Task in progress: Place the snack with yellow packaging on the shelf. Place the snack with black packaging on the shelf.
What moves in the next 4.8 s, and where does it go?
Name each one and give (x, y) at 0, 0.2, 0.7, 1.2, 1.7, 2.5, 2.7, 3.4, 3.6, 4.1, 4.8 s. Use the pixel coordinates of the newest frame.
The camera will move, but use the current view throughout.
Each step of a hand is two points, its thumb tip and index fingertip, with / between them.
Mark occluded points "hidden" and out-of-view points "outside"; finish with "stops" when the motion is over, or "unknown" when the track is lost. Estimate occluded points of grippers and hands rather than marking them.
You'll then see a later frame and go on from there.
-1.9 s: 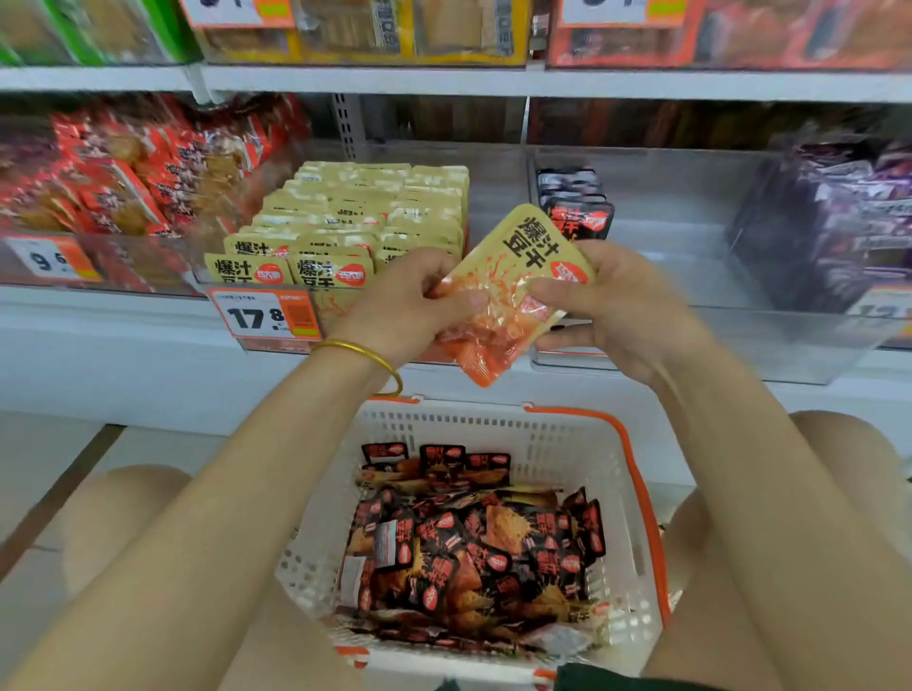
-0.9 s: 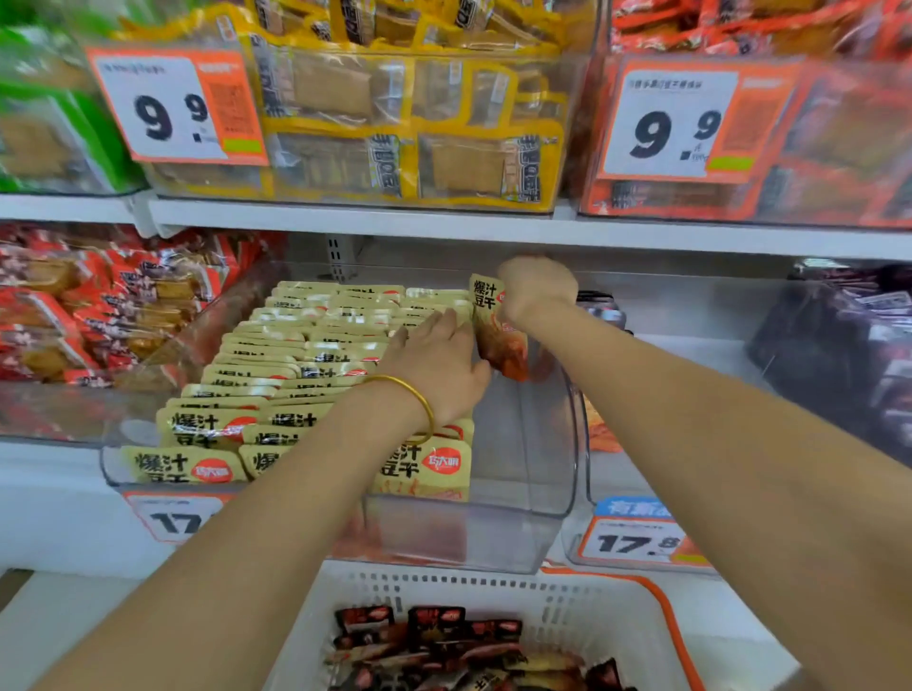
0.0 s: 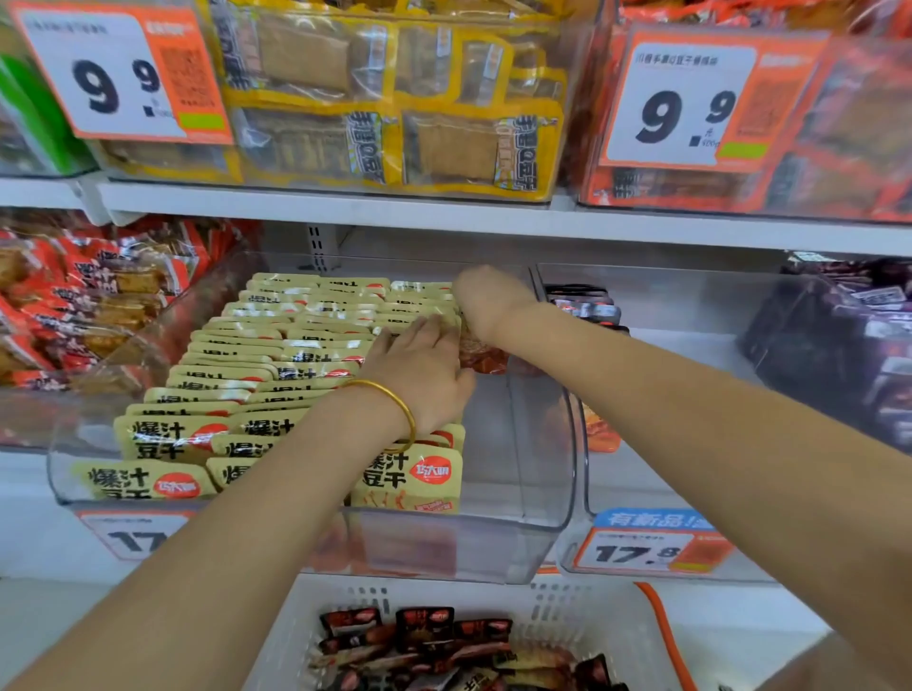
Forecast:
yellow dried tofu snack packet: (482, 346) (482, 339) (466, 320) stops
black dried tofu snack packet: outside outside outside outside outside (787, 583) (711, 395) (589, 389) (588, 387) (582, 381) (582, 381)
left hand: (467, 360)/(456, 317) (464, 360)/(454, 316) outside/(488, 620) (458, 684)/(462, 658) outside/(473, 658) (718, 522)/(735, 525) (660, 447)/(618, 398) (638, 459)/(607, 393) (652, 462)/(605, 397) (681, 562)/(674, 492) outside/(531, 688)
right hand: (487, 307)/(475, 309) (484, 320)/(488, 332) (561, 659)/(528, 632) outside outside (806, 565)/(841, 566) (725, 379)/(748, 371) (603, 394)/(648, 397) (603, 402)/(649, 403) (709, 410)/(773, 439) outside

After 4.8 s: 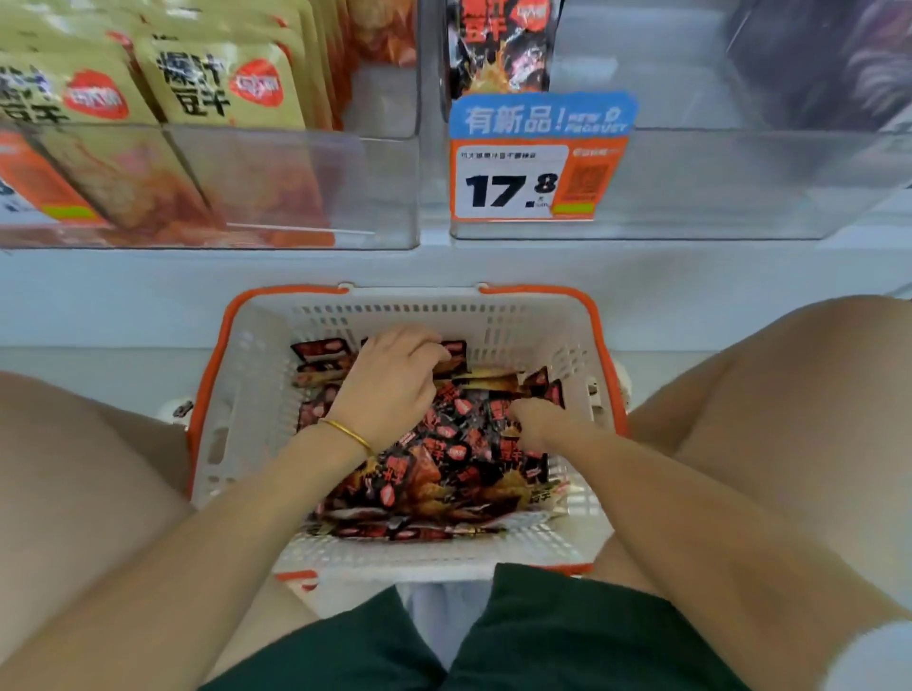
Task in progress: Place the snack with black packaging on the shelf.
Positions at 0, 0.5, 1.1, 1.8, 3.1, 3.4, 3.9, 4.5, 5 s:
black dried tofu snack packet: (510, 435) (508, 439) (539, 269) (512, 51) (503, 64) stops
black dried tofu snack packet: hidden hidden (564, 420) (564, 420) (542, 406) (534, 388) (539, 403) (524, 418) (506, 346)
left hand: (422, 373)/(438, 363) (434, 375)/(448, 358) (511, 259)/(515, 262) (538, 128)/outside (432, 370)/(442, 344) (437, 389)/(447, 366) (458, 381)/(466, 348) (468, 387)/(469, 345) (481, 352)/(476, 345)
right hand: (518, 436)/(517, 430) (508, 403)/(513, 411) (567, 289)/(575, 278) (519, 107)/(532, 83) (538, 384)/(533, 383) (537, 421)/(534, 407) (556, 367)/(547, 376) (531, 377)/(513, 387) (544, 332)/(531, 316)

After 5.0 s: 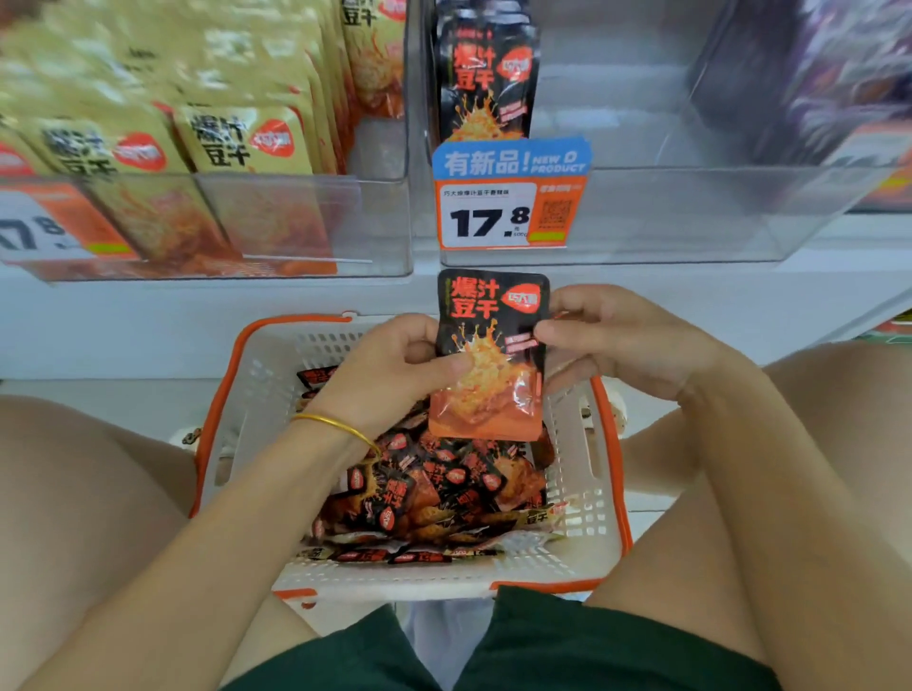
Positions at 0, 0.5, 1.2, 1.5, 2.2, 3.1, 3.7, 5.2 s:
black dried tofu snack packet: (490, 355) outside (486, 102) (490, 104) (486, 104) (486, 104) (486, 104) hidden
black dried tofu snack packet: hidden (511, 459) (511, 459) (511, 459) (511, 459) (510, 456) (499, 363) (498, 122)
left hand: (469, 362)/(464, 355) (478, 128)/(445, 70) (500, 179)/(437, 14) (502, 181)/(436, 19) (452, 372)/(458, 336) (433, 366)/(444, 340) (494, 325)/(480, 258) (484, 219)/(441, 87)
right hand: (524, 341)/(515, 329) outside (494, 113)/(529, 119) (497, 123)/(530, 118) (491, 370)/(509, 373) (514, 425)/(517, 424) (510, 340)/(502, 329) (535, 86)/(598, 44)

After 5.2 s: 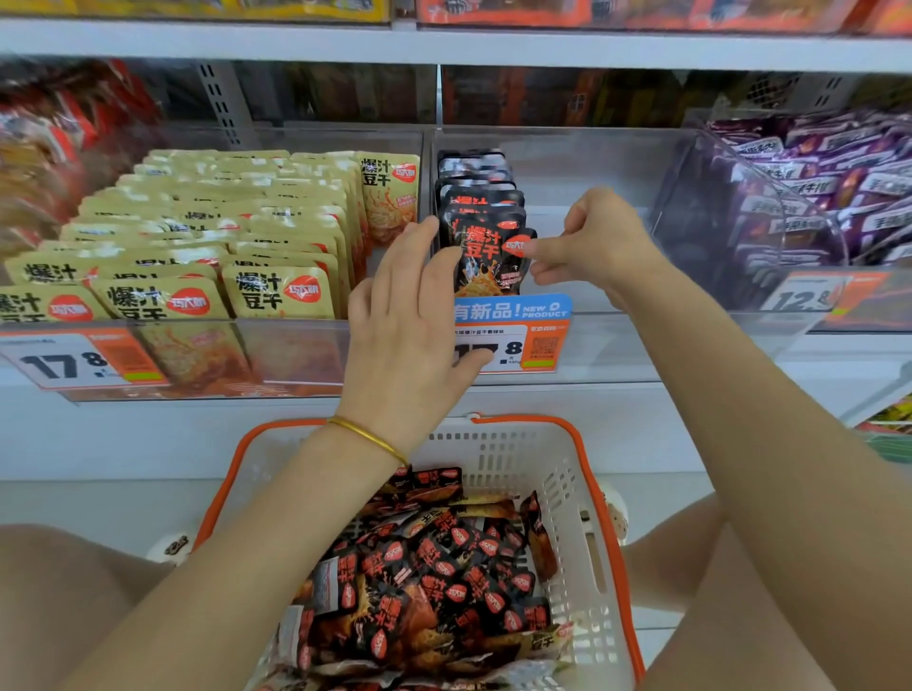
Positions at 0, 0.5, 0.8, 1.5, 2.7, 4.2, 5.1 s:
black dried tofu snack packet: hidden hidden (504, 560) (480, 544) (510, 248) (492, 266) (491, 264)
left hand: (482, 355)/(446, 257) (441, 475)/(439, 430) (420, 522)/(421, 475) (440, 511)/(441, 465) (497, 335)/(451, 206) (477, 350)/(446, 242) (416, 526)/(427, 508)
right hand: (522, 247)/(570, 222) (483, 449)/(508, 428) (486, 548)/(492, 546) (484, 506)/(484, 503) (520, 269)/(517, 244) (503, 281)/(549, 267) (490, 600)/(478, 607)

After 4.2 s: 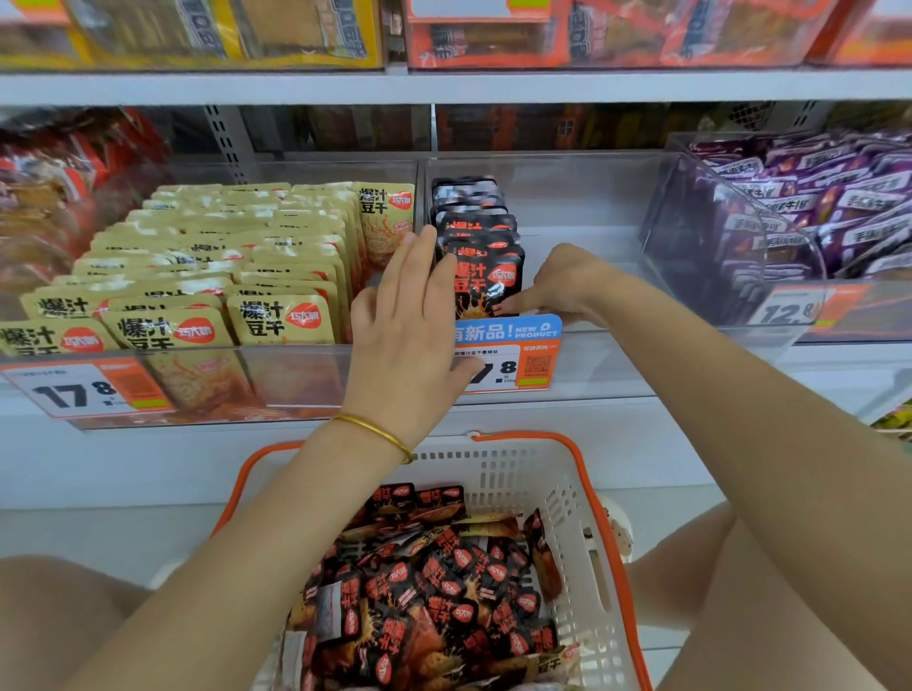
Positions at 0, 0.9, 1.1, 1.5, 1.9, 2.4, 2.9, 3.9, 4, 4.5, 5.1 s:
black dried tofu snack packet: hidden (492, 637) (489, 642) (469, 594) (494, 504) (551, 203) (484, 289) stops
black dried tofu snack packet: hidden hidden hidden hidden hidden hidden hidden hidden (474, 615) (456, 617) (493, 473)
left hand: (473, 370)/(440, 267) (418, 546)/(429, 527) (422, 543)/(431, 527) (464, 572)/(463, 553) (486, 494)/(469, 488) (489, 355)/(432, 241) (475, 368)/(436, 242) (409, 533)/(412, 489) (406, 533)/(411, 492) (408, 531)/(410, 488) (473, 454)/(450, 457)
right hand: (497, 302)/(540, 288) (495, 621)/(483, 629) (503, 628)/(479, 633) (480, 546)/(460, 550) (511, 531)/(490, 493) (553, 222)/(555, 206) (484, 311)/(505, 305) (462, 600)/(473, 591) (454, 618)/(469, 611) (466, 607)/(463, 607) (507, 462)/(494, 429)

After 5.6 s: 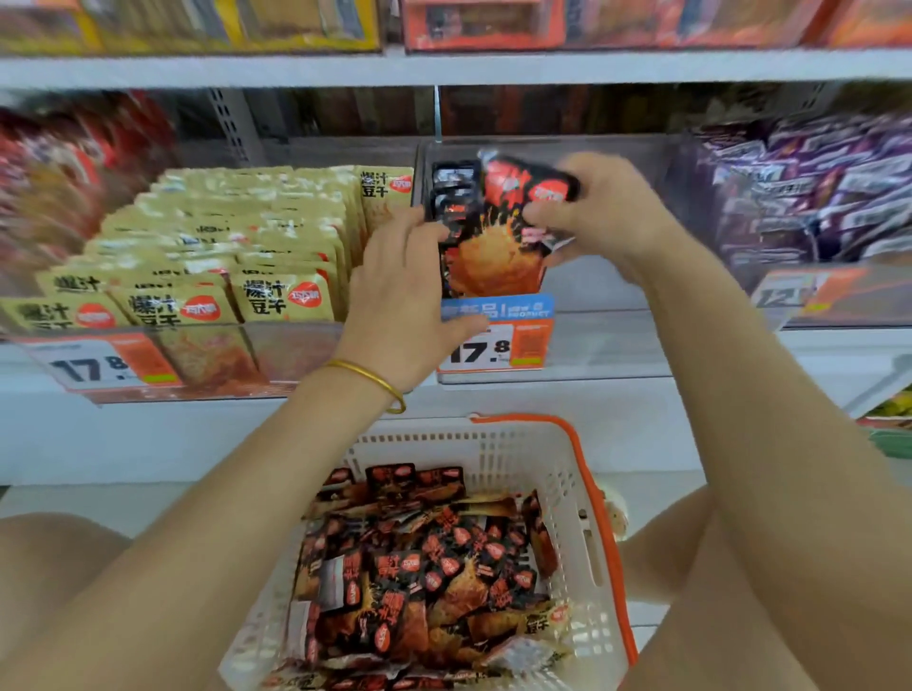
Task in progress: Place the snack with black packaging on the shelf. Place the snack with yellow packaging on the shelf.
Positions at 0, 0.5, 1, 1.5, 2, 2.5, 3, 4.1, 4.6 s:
black dried tofu snack packet: (506, 228) (479, 274) (479, 277) (479, 277) (479, 277) (479, 277) hidden hidden hidden
black dried tofu snack packet: (472, 584) (472, 584) (472, 584) (469, 582) (471, 509) (545, 171) (475, 278) (494, 268) (494, 268)
left hand: (480, 322)/(439, 239) (474, 331)/(440, 256) (422, 488)/(422, 459) (402, 493)/(406, 467) (461, 494)/(463, 465) (458, 256)/(441, 207) (465, 326)/(441, 262) (443, 510)/(451, 492) (432, 513)/(437, 498)
right hand: (525, 217)/(536, 202) (492, 271)/(533, 245) (459, 502)/(464, 500) (476, 563)/(494, 538) (492, 488)/(482, 484) (580, 178)/(607, 131) (488, 288)/(508, 273) (496, 586)/(488, 583) (514, 586)/(506, 591)

